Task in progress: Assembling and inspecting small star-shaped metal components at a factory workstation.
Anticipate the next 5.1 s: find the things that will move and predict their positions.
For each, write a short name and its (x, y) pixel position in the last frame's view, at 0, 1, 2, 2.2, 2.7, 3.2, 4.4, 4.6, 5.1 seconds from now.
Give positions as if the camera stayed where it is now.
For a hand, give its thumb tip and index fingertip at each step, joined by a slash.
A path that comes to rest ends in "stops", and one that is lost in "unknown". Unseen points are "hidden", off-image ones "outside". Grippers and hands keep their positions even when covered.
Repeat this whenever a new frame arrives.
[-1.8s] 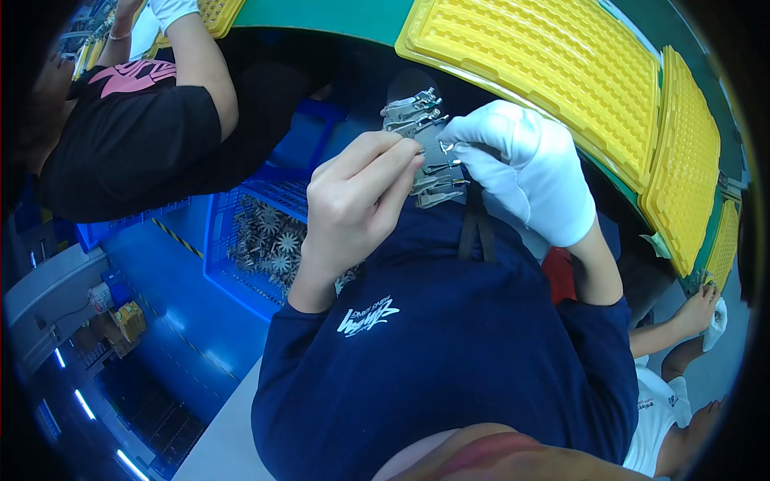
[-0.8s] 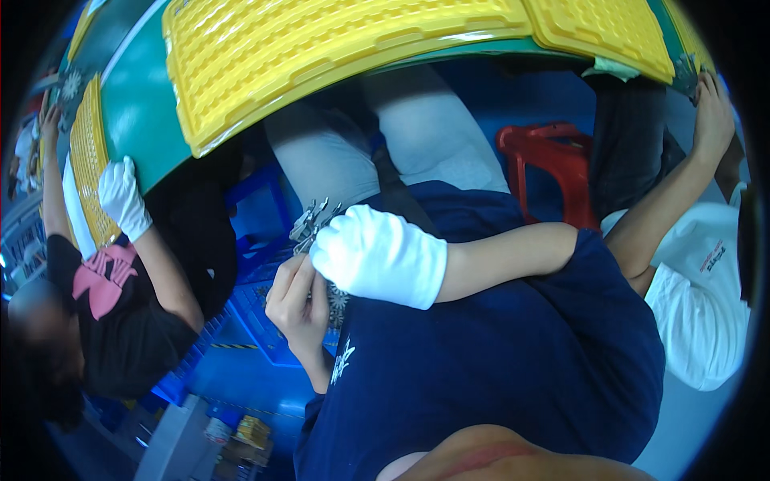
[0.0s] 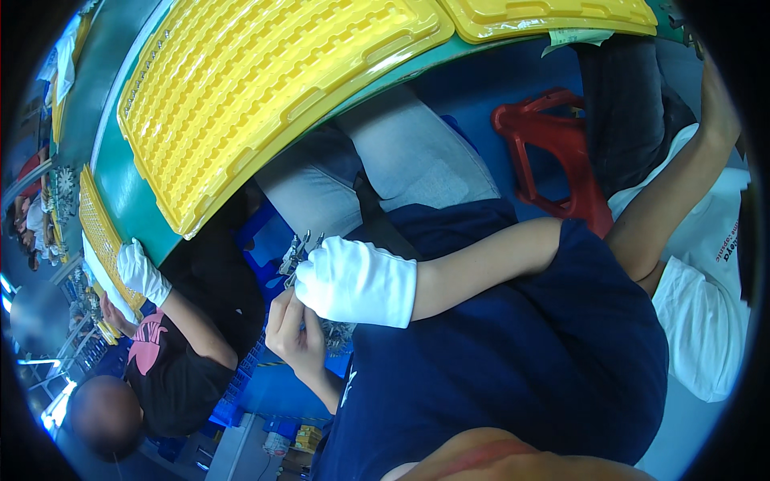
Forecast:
star-shaped metal clip fixture: (303, 271) (306, 266) (273, 277) (267, 274) (277, 272) (285, 264) (279, 270) (281, 250) (275, 269)
small shiny metal part: hidden hidden (189, 16) (176, 3) (279, 249) (283, 258) hidden hidden hidden
small shiny metal part: hidden hidden hidden hidden hidden hidden (119, 125) (173, 172) (279, 262)
left hand: (308, 302)/(303, 289) (318, 285)/(307, 280) (281, 293)/(267, 292) (267, 287)/(256, 285) (280, 278)/(270, 274) (292, 271)/(279, 266) (263, 278)/(257, 270) (268, 271)/(260, 266) (279, 273)/(268, 272)
right hand: (321, 291)/(313, 280) (328, 279)/(311, 273) (196, 7)/(189, 13) (179, 1)/outside (288, 241)/(278, 238) (305, 253)/(281, 249) (145, 99)/(143, 93) (186, 189)/(177, 172) (292, 258)/(274, 255)

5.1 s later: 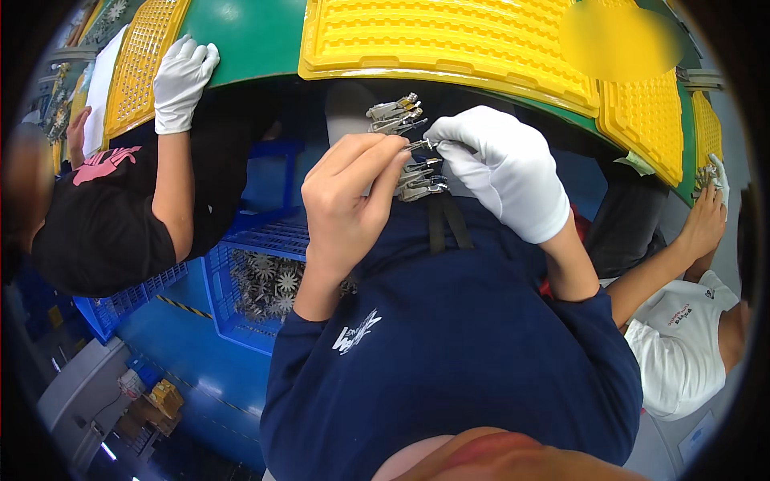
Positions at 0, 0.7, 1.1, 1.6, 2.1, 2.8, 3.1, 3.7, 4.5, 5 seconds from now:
star-shaped metal clip fixture: (407, 149) (412, 153) (404, 159) (332, 155) (328, 154) (360, 150) (369, 134) outside outside outside
small shiny metal part: hidden hidden outside outside outside (367, 144) (376, 126) hidden hidden hidden
left hand: (401, 157)/(399, 145) (411, 164)/(411, 152) (390, 163)/(390, 150) (341, 179)/(326, 163) (320, 162)/(316, 150) (351, 157)/(353, 144) (371, 147)/(367, 134) outside outside outside
right hand: (444, 149)/(439, 133) (436, 155)/(426, 139) (452, 17)/(445, 2) outside outside (384, 146)/(372, 125) (393, 137)/(378, 113) (516, 79)/(514, 59) (498, 101)/(499, 82) (499, 95)/(498, 78)

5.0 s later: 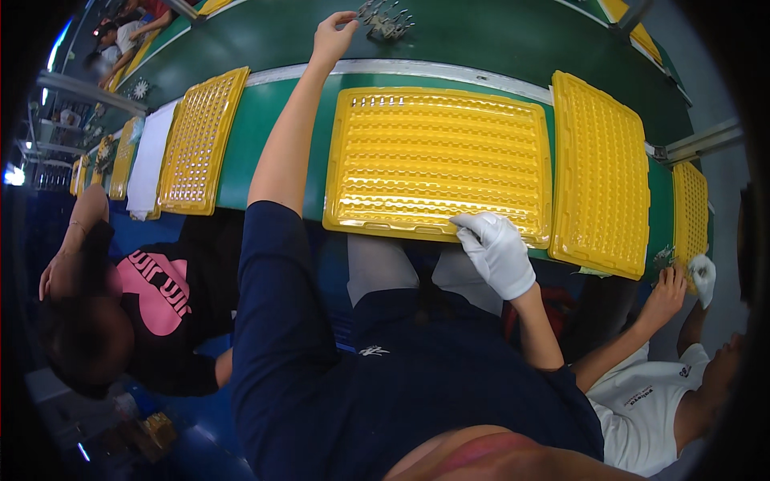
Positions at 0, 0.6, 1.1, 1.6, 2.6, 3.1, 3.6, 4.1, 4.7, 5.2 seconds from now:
star-shaped metal clip fixture: hidden hidden hidden hidden hidden hidden (283, 357) (316, 264) (344, 252) (378, 264)
small shiny metal part: (401, 101) hidden hidden hidden hidden hidden hidden (408, 81) (386, 217) (391, 234)
left hand: (353, 22)/(353, 14) (331, 297)/(328, 289) (354, 361)/(347, 362) (331, 376)/(323, 385) (323, 376)/(324, 374) (302, 408)/(304, 407) (282, 368)/(276, 366) (320, 270)/(311, 262) (332, 252)/(326, 243) (375, 264)/(375, 256)
right hand: (459, 236)/(458, 223) (457, 189)/(453, 180) (476, 149)/(474, 134) (493, 127)/(489, 110) (481, 154)/(483, 139) (445, 82)/(438, 71) (433, 68)/(424, 67) (403, 98)/(402, 89) (391, 246)/(383, 236) (407, 257)/(398, 250)

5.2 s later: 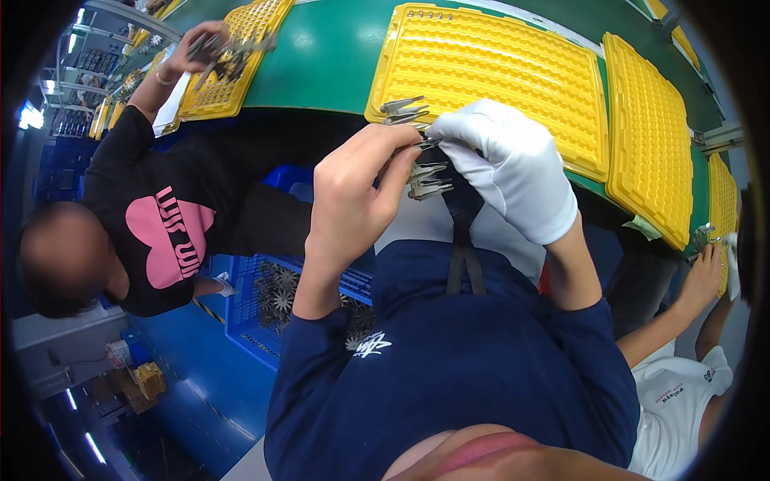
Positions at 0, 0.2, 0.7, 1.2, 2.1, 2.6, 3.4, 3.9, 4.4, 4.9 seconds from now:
star-shaped metal clip fixture: (415, 150) (423, 148) (384, 159) (355, 163) (406, 167) (387, 171) (362, 159) (388, 179) (399, 179) (395, 181)
small shiny metal part: (442, 16) (442, 16) (442, 16) (425, 10) (396, 149) hidden hidden hidden hidden hidden
small shiny metal part: (431, 14) (431, 14) (431, 14) (431, 14) (431, 14) (431, 14) (440, 10) (391, 162) (399, 169) hidden
left hand: (411, 151)/(413, 138) (420, 146)/(422, 137) (385, 188)/(371, 165) (340, 168)/(340, 155) (400, 164)/(402, 153) (374, 169)/(365, 141) (352, 165)/(348, 153) (384, 179)/(383, 169) (400, 182)/(400, 173) (388, 181)/(382, 165)
right hand: (450, 146)/(442, 130) (450, 145)/(442, 128) (470, 16)/(458, 11) (450, 18)/(441, 16) (433, 154)/(425, 138) (467, 19)/(463, 14) (457, 6)/(454, 5) (422, 164)/(412, 152) (432, 170)/(421, 158) (453, 17)/(447, 13)

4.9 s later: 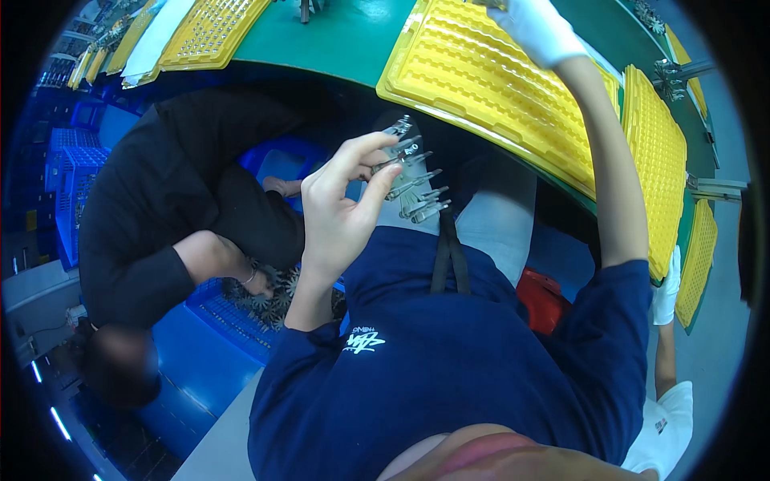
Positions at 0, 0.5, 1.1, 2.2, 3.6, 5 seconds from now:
star-shaped metal clip fixture: (407, 171) (371, 145) (374, 148) (454, 241) (434, 196) (409, 222)
small shiny metal part: hidden outside (432, 76) (486, 281) hidden hidden
left hand: (398, 169)/(395, 150) (366, 169)/(368, 150) (364, 155)/(366, 141) (443, 247)/(454, 238) (423, 196)/(422, 186) (390, 224)/(391, 216)
right hand: (496, 10)/(488, 5) (470, 1)/outside (448, 74)/(444, 62) (481, 240)/(477, 229) (478, 63)/(474, 51) (468, 30)/(452, 19)

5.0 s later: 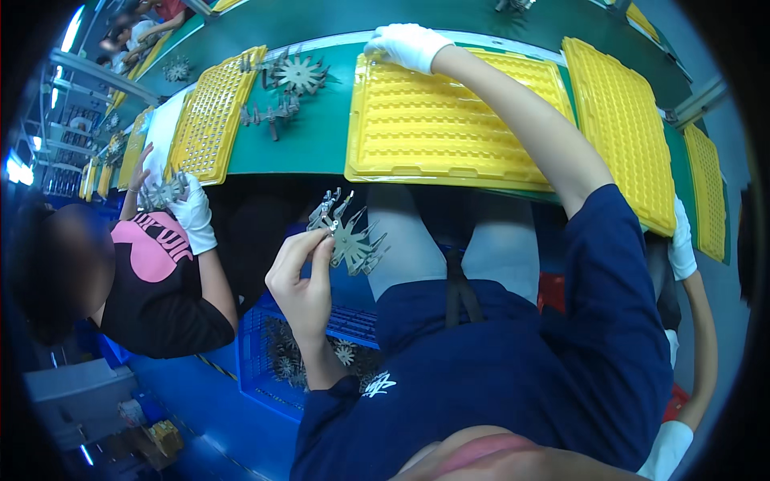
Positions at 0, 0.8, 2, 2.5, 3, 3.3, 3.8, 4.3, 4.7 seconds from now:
star-shaped metal clip fixture: (346, 237) (314, 238) (313, 252) (313, 249) (311, 230) (341, 205) (404, 226) (413, 230) (418, 233)
small shiny metal part: hidden hidden hidden hidden (371, 66) (394, 107) (446, 184) (451, 224) (450, 227)
left hand: (329, 242)/(326, 234) (285, 242)/(286, 235) (305, 254)/(301, 247) (303, 254)/(300, 247) (302, 235)/(298, 227) (326, 204)/(320, 192) (393, 219)/(388, 206) (415, 233)/(390, 196) (419, 246)/(414, 230)
right hand: (382, 56)/(366, 53) (356, 71)/(342, 70) (379, 60)/(360, 66) (382, 57)/(363, 61) (375, 68)/(368, 62) (402, 110)/(400, 98) (456, 188)/(449, 177) (469, 217)/(459, 209) (467, 221)/(459, 212)

